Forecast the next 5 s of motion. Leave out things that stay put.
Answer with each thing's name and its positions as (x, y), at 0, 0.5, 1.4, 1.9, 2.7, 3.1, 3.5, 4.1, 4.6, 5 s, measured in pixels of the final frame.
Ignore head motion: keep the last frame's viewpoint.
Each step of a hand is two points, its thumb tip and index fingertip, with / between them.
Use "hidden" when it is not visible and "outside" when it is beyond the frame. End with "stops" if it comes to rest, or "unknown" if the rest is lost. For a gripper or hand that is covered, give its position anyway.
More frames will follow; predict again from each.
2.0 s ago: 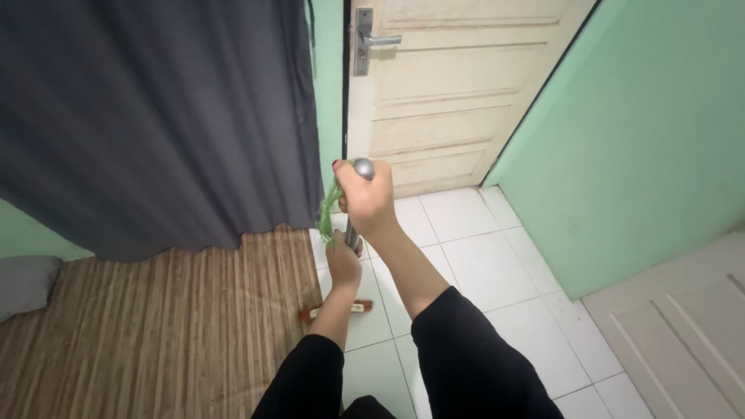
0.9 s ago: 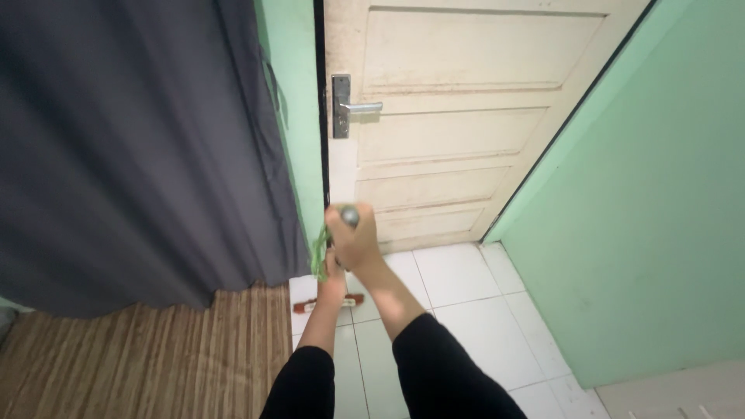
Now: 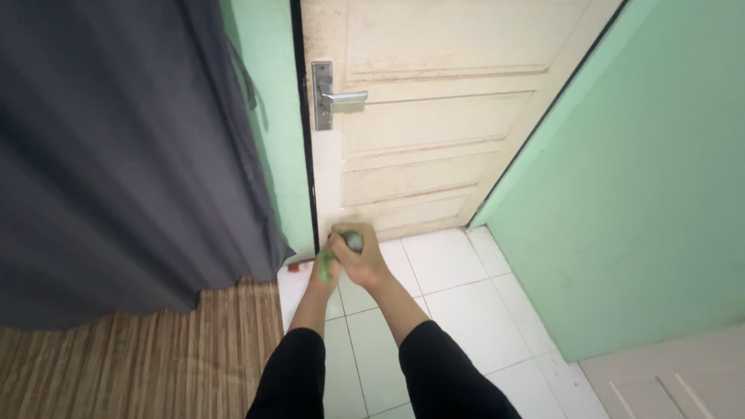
broom with gray handle, red-brown head and green loop: (340, 253) (338, 255) (389, 239) (421, 231) (453, 235) (470, 223) (502, 209) (507, 209) (514, 215) (557, 226)
left hand: (335, 237)/(341, 230) (332, 244)/(339, 248) (365, 230)/(380, 229) (391, 227)/(408, 242) (415, 228)/(434, 243) (438, 214)/(443, 210) (460, 210)/(475, 226) (465, 201)/(471, 204) (485, 210)/(480, 204) (508, 220)/(521, 242)
right hand: (333, 237)/(335, 250) (324, 213)/(329, 235) (390, 198)/(395, 212) (432, 178)/(440, 202) (500, 164)/(481, 202) (506, 179)/(498, 204) (543, 131)/(541, 163) (569, 149)/(552, 179) (556, 180)/(543, 199) (622, 141)/(615, 178)

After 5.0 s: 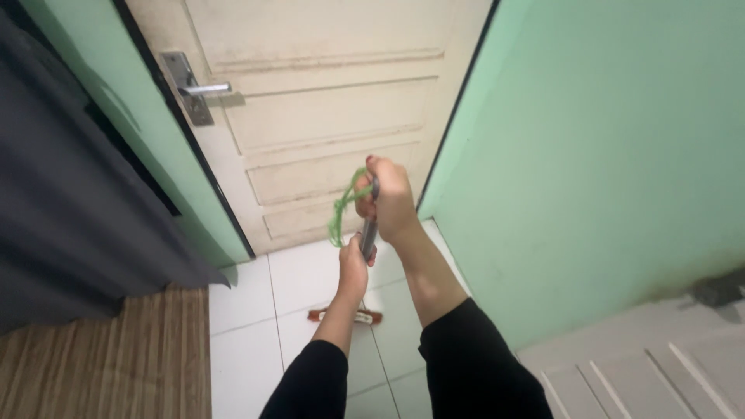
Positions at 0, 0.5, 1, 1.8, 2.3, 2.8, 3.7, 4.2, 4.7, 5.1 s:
broom with gray handle, red-brown head and green loop: (368, 242) (403, 236) (441, 219) (454, 208) (446, 215) (454, 217) (505, 186) (522, 179) (524, 181) (525, 185)
left hand: (355, 233)/(369, 255) (381, 231)/(399, 253) (414, 208)/(431, 222) (419, 212)/(434, 216) (429, 213)/(429, 197) (423, 213)/(439, 230) (485, 184)/(488, 179) (486, 181)/(497, 198) (489, 187)/(497, 194) (495, 185)/(503, 196)
right hand: (374, 156)/(371, 196) (433, 150)/(426, 188) (464, 160)/(454, 187) (492, 134)/(481, 167) (473, 179)/(467, 202) (479, 142)/(480, 174) (540, 148)/(532, 170) (563, 107)/(559, 130) (578, 122)/(563, 152) (570, 142)/(563, 167)

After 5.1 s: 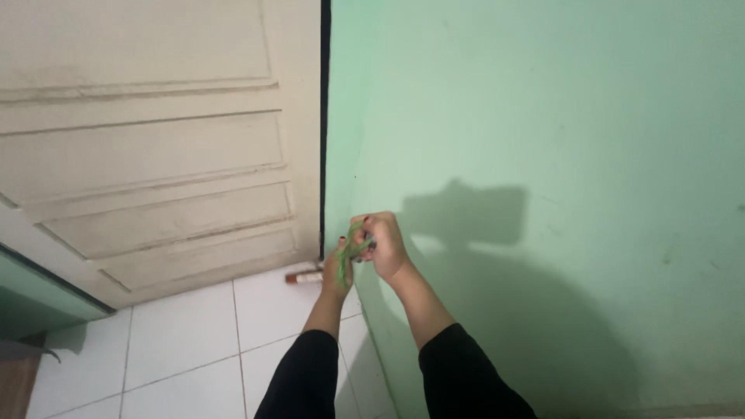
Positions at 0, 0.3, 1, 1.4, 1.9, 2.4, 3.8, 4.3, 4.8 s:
broom with gray handle, red-brown head and green loop: (355, 250) (359, 247) (338, 273) (329, 294) (331, 312) (316, 325) (317, 354) (337, 364) (334, 380)
left hand: (342, 238)/(361, 247) (344, 237)/(360, 261) (340, 253)/(351, 249) (323, 258)/(338, 241) (316, 286)/(338, 312) (309, 297)/(322, 279) (303, 309)/(325, 299) (308, 331)/(342, 354) (306, 341)/(340, 370)
right hand: (368, 218)/(367, 246) (367, 181)/(370, 214) (349, 247)/(348, 276) (332, 247)/(328, 277) (328, 239)/(329, 281) (308, 295)/(306, 332) (318, 322)/(309, 362) (346, 303)/(330, 336) (357, 294)/(353, 297)

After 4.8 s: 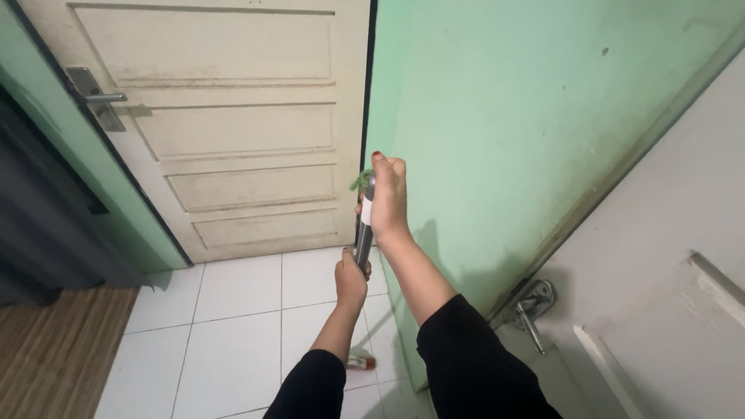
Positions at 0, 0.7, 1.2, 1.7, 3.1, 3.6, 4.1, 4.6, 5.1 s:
broom with gray handle, red-brown head and green loop: (362, 250) (344, 271) (329, 292) (324, 289) (269, 284) (244, 300) (220, 305) (196, 319) (196, 307)
left hand: (344, 247)/(366, 272) (329, 259)/(351, 284) (326, 268)/(344, 286) (316, 271)/(334, 297) (269, 275)/(291, 292) (258, 291)/(268, 289) (230, 287)/(255, 306) (208, 294)/(234, 321) (224, 300)/(232, 301)
right hand: (379, 155)/(378, 169) (345, 183)/(340, 230) (321, 246)/(327, 280) (313, 206)/(319, 247) (225, 211)/(242, 245) (200, 307)/(213, 310) (164, 263)/(181, 292) (131, 239)/(145, 277) (120, 321)/(142, 328)

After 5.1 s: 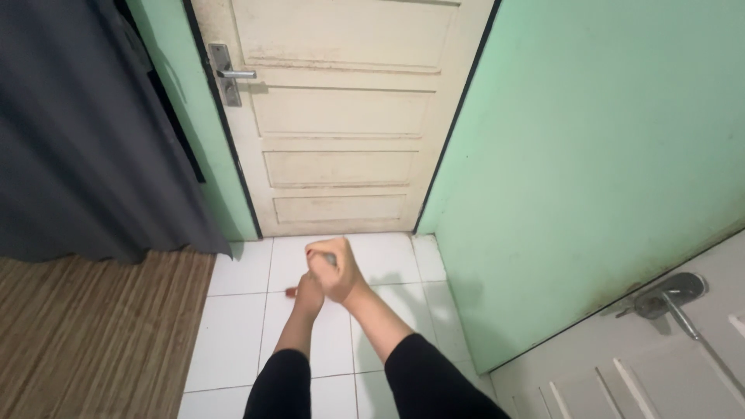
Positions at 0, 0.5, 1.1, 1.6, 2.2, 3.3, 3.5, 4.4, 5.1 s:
broom with gray handle, red-brown head and green loop: (321, 264) (316, 276) (301, 295) (261, 287) (252, 318) (222, 310) (214, 316) (138, 300) (76, 307)
left hand: (321, 267)/(325, 269) (310, 267)/(328, 286) (294, 277)/(314, 292) (282, 284)/(275, 273) (252, 294)/(278, 321) (232, 288)/(254, 300) (220, 294)/(246, 315) (194, 291)/(194, 283) (117, 293)/(141, 307)
right hand: (312, 258)/(322, 267) (300, 227)/(308, 255) (269, 238)/(275, 264) (230, 287)/(245, 291) (200, 221)/(215, 259) (158, 258)/(174, 287) (148, 240)/(166, 277) (71, 301)/(84, 306) outside

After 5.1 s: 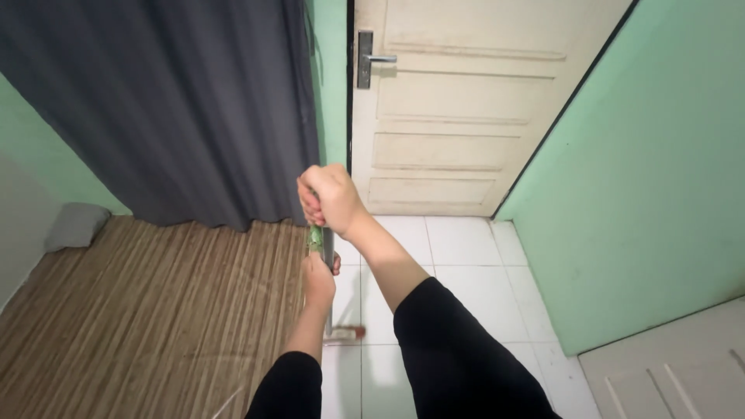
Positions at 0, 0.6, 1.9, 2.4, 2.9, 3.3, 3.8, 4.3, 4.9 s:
broom with gray handle, red-brown head and green loop: (327, 254) (326, 248) (342, 369) (349, 381) (376, 403) (393, 390) (396, 388) outside outside
left hand: (317, 250)/(335, 264) (327, 247)/(328, 246) (323, 332)/(353, 356) (343, 334)/(354, 343) (350, 358)/(380, 384) (371, 341)/(393, 354) (384, 344)/(394, 344) (412, 384)/(437, 416) (449, 379)/(467, 396)
right hand: (306, 175)/(323, 205) (326, 230)/(331, 245) (325, 338)/(350, 381) (338, 402)/outside (374, 356)/(393, 400) (409, 384)/outside outside (489, 416)/outside outside

